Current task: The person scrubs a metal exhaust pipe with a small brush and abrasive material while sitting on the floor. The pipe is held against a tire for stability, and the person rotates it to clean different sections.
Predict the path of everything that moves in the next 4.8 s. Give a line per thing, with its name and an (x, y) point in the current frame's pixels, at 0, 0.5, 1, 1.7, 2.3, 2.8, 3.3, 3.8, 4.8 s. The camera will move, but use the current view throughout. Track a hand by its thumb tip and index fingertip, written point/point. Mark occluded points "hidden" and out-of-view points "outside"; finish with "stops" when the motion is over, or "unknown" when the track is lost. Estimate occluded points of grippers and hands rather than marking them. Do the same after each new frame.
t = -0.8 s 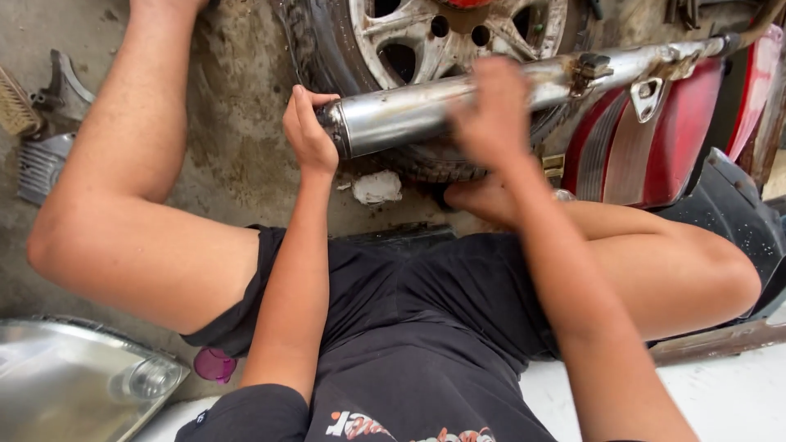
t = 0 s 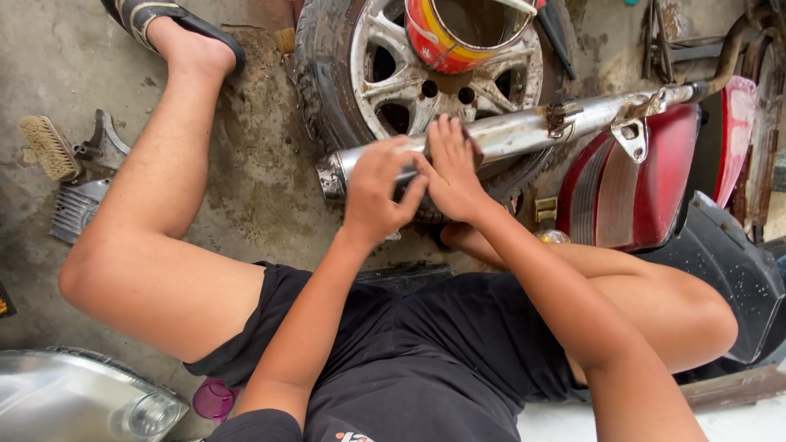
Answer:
chrome exhaust pipe: (531, 129) (522, 116) (522, 112) (550, 111) (534, 119) (530, 119) (526, 124) (533, 121) (527, 125)
reddish-brown abrasive pad: (469, 145) (406, 139) (400, 149) (528, 123) (403, 122) (491, 106) (422, 121) (399, 125) (389, 128)
white and pink toothbrush: (516, 5) outside outside outside stops
left hand: (427, 175)/(419, 156) (414, 170)/(410, 153) (416, 192)/(404, 152) (511, 172)/(535, 125) (386, 171)/(409, 118) (506, 176)/(516, 110) (462, 191)/(446, 125) (432, 182)/(413, 123) (446, 183)/(410, 123)
right hand: (413, 160)/(429, 123) (491, 16)/(469, 36) (456, 6)/(480, 14) (546, 138)/(540, 84) (537, 148)/(556, 87) (531, 152)/(554, 93) stops

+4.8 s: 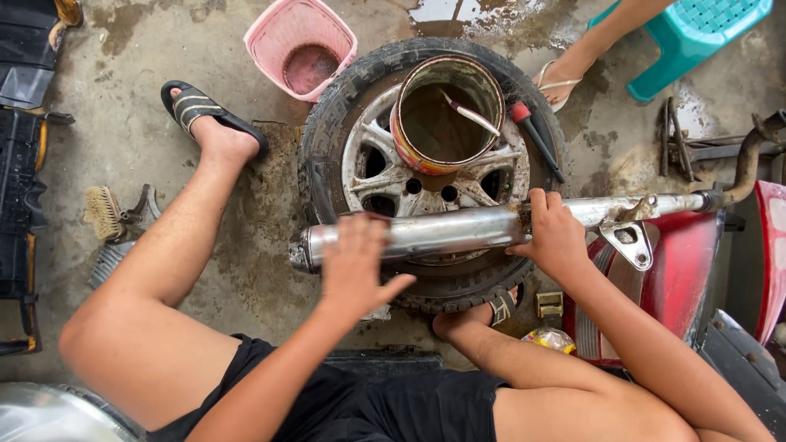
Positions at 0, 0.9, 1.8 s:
reddish-brown abrasive pad: (362, 223) (440, 217) (481, 210)
left hand: (414, 279)/(383, 220) (480, 281)/(465, 218) (498, 282)/(495, 215)

